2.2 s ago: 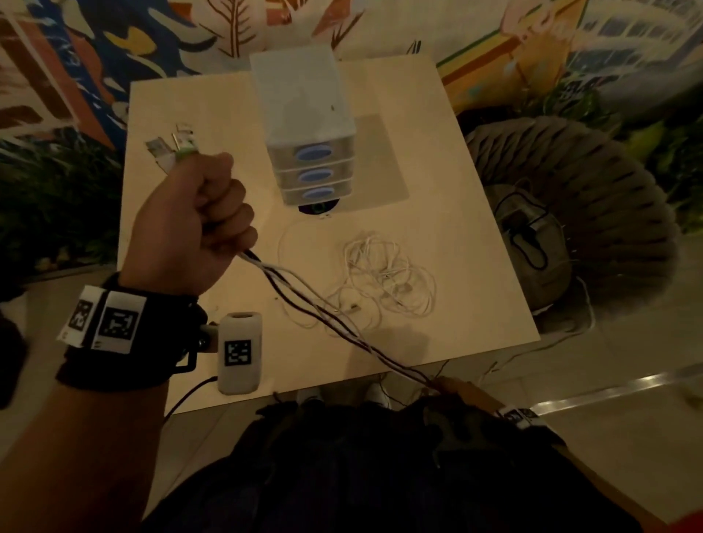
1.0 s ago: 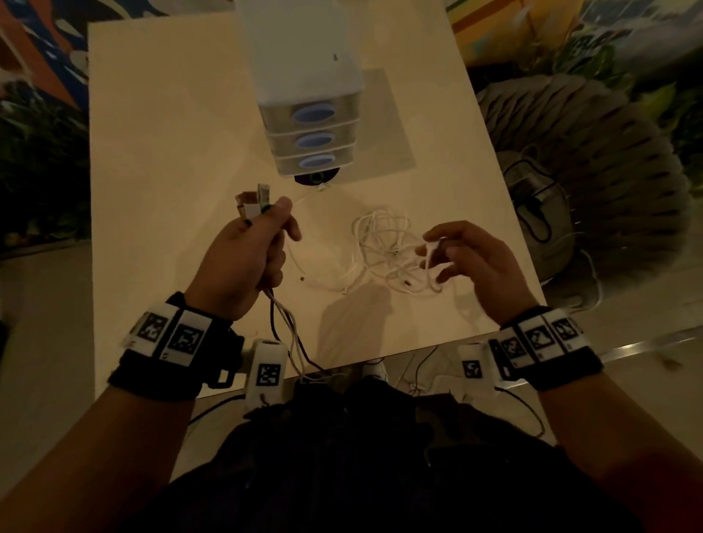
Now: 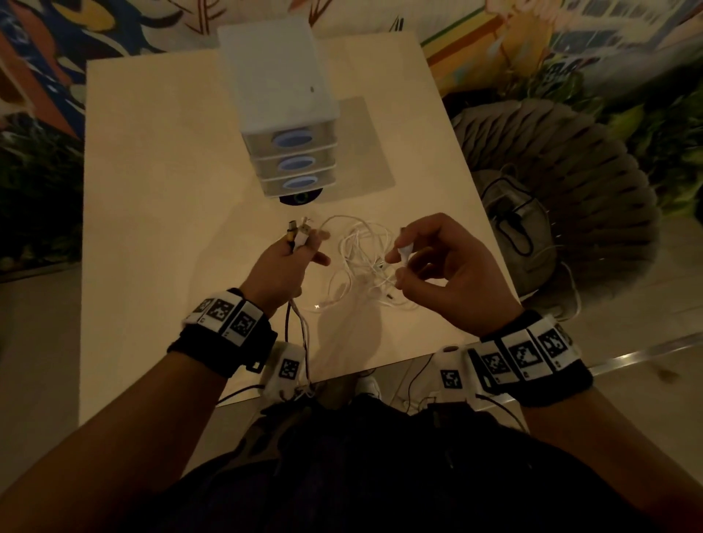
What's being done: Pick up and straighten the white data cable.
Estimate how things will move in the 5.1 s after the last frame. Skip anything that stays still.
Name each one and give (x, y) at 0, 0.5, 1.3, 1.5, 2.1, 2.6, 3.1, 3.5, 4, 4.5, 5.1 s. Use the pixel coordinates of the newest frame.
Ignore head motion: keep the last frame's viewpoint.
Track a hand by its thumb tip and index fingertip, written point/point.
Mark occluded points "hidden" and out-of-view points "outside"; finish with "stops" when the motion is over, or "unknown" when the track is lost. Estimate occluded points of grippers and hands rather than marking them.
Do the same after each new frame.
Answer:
bundle of black and white USB cables: (293, 308) (282, 309) (304, 296) (296, 292) (268, 269) (337, 305) (331, 288) (321, 301) (334, 342) (330, 299) (298, 306)
white data cable: (362, 236) (389, 236) (334, 298) (331, 244) (349, 305) (398, 337) hidden hidden hidden hidden hidden
left hand: (315, 232)/(325, 235) (307, 234)/(302, 266) (314, 208)/(340, 218) (291, 190)/(320, 212) (208, 149)/(235, 177) (334, 197)/(348, 226) (315, 210)/(340, 198) (315, 216)/(336, 235) (333, 287)/(336, 269) (313, 200)/(327, 240) (246, 185)/(258, 216)
right hand: (399, 275)/(402, 248) (483, 206)/(492, 191) (331, 238)/(339, 232) (336, 237)/(354, 247) (415, 353)/(435, 377) (349, 280)/(339, 283) (343, 258)/(328, 271) (362, 230)/(373, 190) (279, 256)/(251, 226) (307, 312)/(322, 323) (403, 381)/(435, 396)

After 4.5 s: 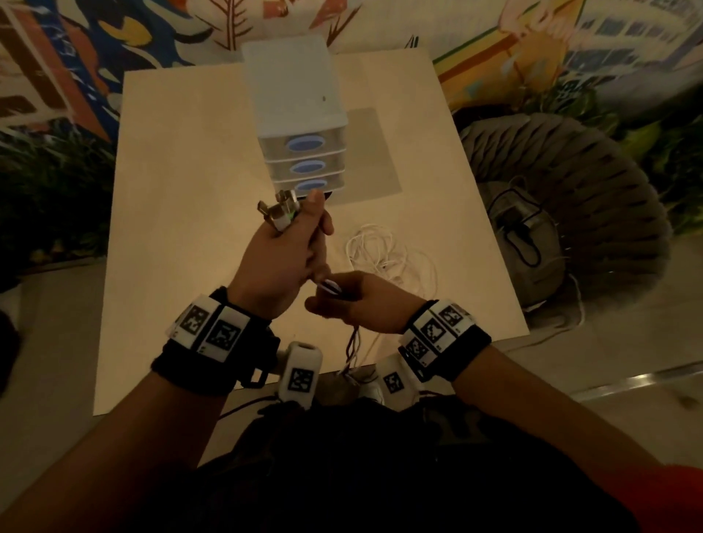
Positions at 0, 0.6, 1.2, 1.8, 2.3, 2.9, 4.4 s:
bundle of black and white USB cables: (327, 286) (300, 295) (273, 324) (254, 323) (277, 324) (269, 312) (326, 301)
white data cable: (379, 253) (379, 253) (379, 253) (338, 234) (308, 201) (342, 200) (376, 225)
tangle of thin white cables: (390, 259) (390, 259) (390, 259) (390, 259) (390, 259) (368, 256) (383, 260)
left hand: (315, 194)/(326, 231) (256, 179)/(266, 207) (248, 232)/(255, 253) (252, 244)/(255, 265) (296, 251)/(312, 249) (280, 243)/(288, 258) (348, 245)/(354, 258)
right hand: (307, 298)/(320, 309) (399, 378)/(430, 393) (371, 332)/(385, 342) (341, 278)/(352, 286) (311, 271)/(318, 272) (378, 265)/(390, 261) (392, 240)/(391, 246)

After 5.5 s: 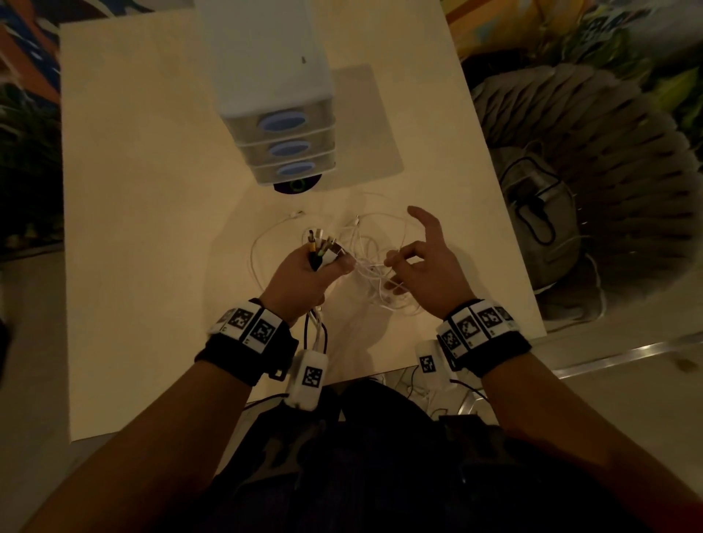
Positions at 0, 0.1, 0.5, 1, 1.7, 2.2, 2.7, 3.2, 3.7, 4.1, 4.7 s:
bundle of black and white USB cables: (314, 316) (311, 319) (298, 322) (282, 328) (270, 332) (250, 329) (245, 330) (262, 331) (264, 312) (251, 306) (186, 308)
white data cable: (368, 264) (367, 263) (355, 283) (343, 287) (326, 289) (324, 287) (331, 285) (309, 252) (265, 204) (223, 261) (228, 116)
tangle of thin white cables: (380, 273) (378, 272) (371, 279) (374, 274) (359, 257) (365, 271) (368, 280) (339, 297) stops
left hand: (350, 255)/(348, 260) (345, 252)/(347, 264) (319, 240)/(322, 245) (278, 243)/(291, 245) (268, 246)/(280, 249) (233, 244)/(245, 239) (236, 251)/(244, 244) (292, 243)/(271, 219) (309, 220)/(294, 166) (259, 185)/(276, 194) (154, 164)/(180, 169)
right hand: (392, 254)/(407, 213) (388, 256)/(392, 230) (383, 267)/(396, 275) (399, 249)/(404, 254) (344, 280)/(358, 279) (378, 251)/(374, 245) (367, 203)/(377, 225) (313, 201)/(313, 235) (299, 264)/(292, 289) (315, 221)/(327, 188) (350, 153)/(347, 187)

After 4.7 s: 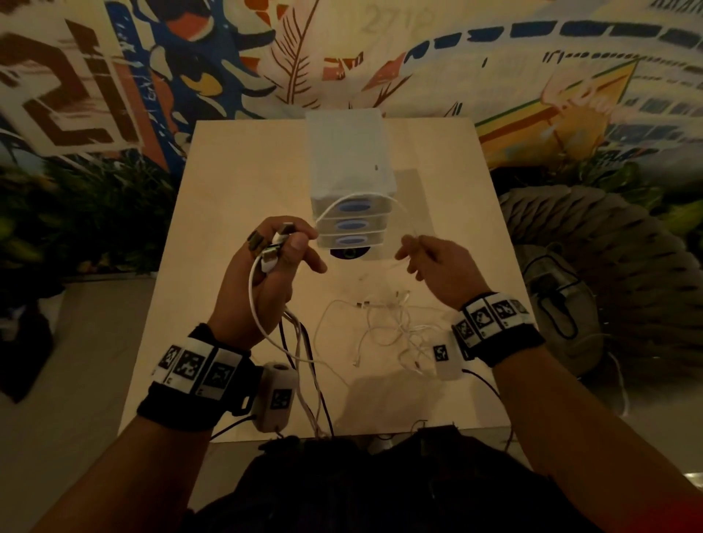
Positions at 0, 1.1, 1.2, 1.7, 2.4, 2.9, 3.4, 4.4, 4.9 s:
bundle of black and white USB cables: (291, 325) (294, 342) (288, 340) (242, 317) (294, 330) (296, 325) (299, 344) (256, 346) (252, 345)
white data cable: (335, 203) (311, 241) (296, 248) (296, 180) (263, 172) (294, 192) (379, 282) (329, 332) (326, 312)
left hand: (297, 229)/(311, 234) (317, 259)/(322, 259) (304, 250)/(307, 256) (241, 213)/(246, 225) (311, 235)/(325, 250) (306, 230)/(324, 236) (334, 260)/(341, 280) (309, 289)/(302, 312) (306, 292)/(286, 307)
right hand: (408, 236)/(400, 260) (338, 302)/(327, 284) (313, 368)/(319, 367) (378, 257)/(375, 289) (350, 273)/(355, 242) (342, 300)/(339, 297) (476, 238)/(470, 241) (375, 229)/(356, 255) (314, 297)/(337, 272)

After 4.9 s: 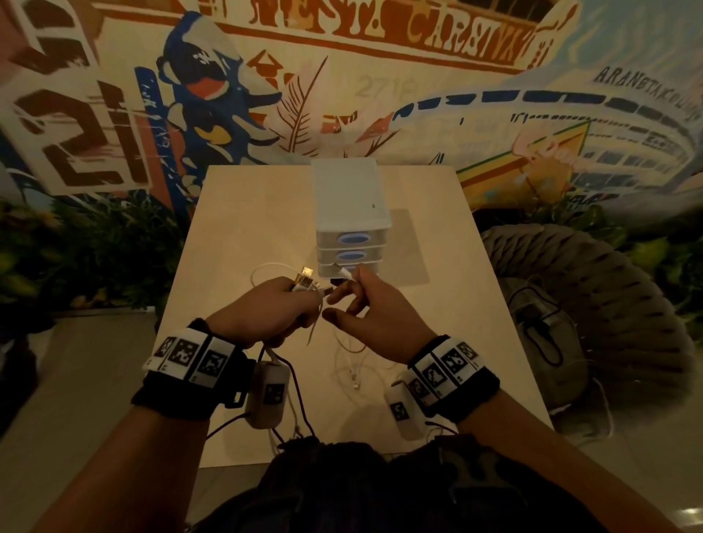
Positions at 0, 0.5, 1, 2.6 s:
bundle of black and white USB cables: (271, 352) (277, 361) (306, 341) (278, 305)
white data cable: (335, 324) (352, 324) (332, 356) (343, 335)
left hand: (318, 306)/(301, 318) (327, 322)/(313, 341) (337, 268)/(343, 269) (252, 198)/(256, 231)
right hand: (325, 311)/(343, 291) (359, 287)/(379, 287) (323, 308)/(324, 283) (472, 431)/(490, 472)

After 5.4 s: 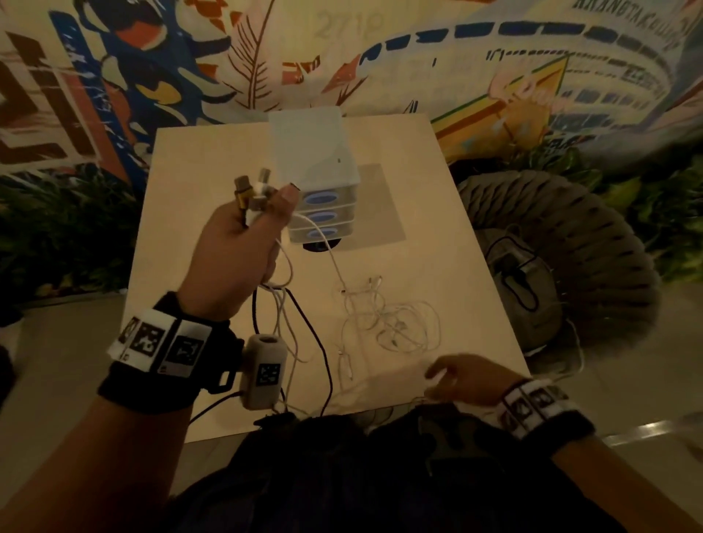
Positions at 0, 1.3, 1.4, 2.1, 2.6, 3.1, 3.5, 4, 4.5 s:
bundle of black and white USB cables: (275, 295) (299, 294) (303, 296) (315, 322) (354, 348) (343, 328) (338, 295) (335, 297) (312, 299)
left hand: (289, 191)/(272, 232) (296, 192)/(263, 216) (293, 199)/(243, 220) (285, 199)/(261, 247) (375, 266)/(372, 293) (356, 241)/(366, 246) (348, 249)/(350, 223) (362, 266)/(377, 264) (284, 193)/(306, 180)
right hand: (422, 400)/(424, 381) (293, 321)/(324, 343) (313, 343)/(344, 356) (392, 430)/(407, 424) (340, 255)/(324, 202) (319, 270)/(339, 195) (304, 317)/(311, 311) (311, 318)/(304, 293) (349, 371)/(378, 372)

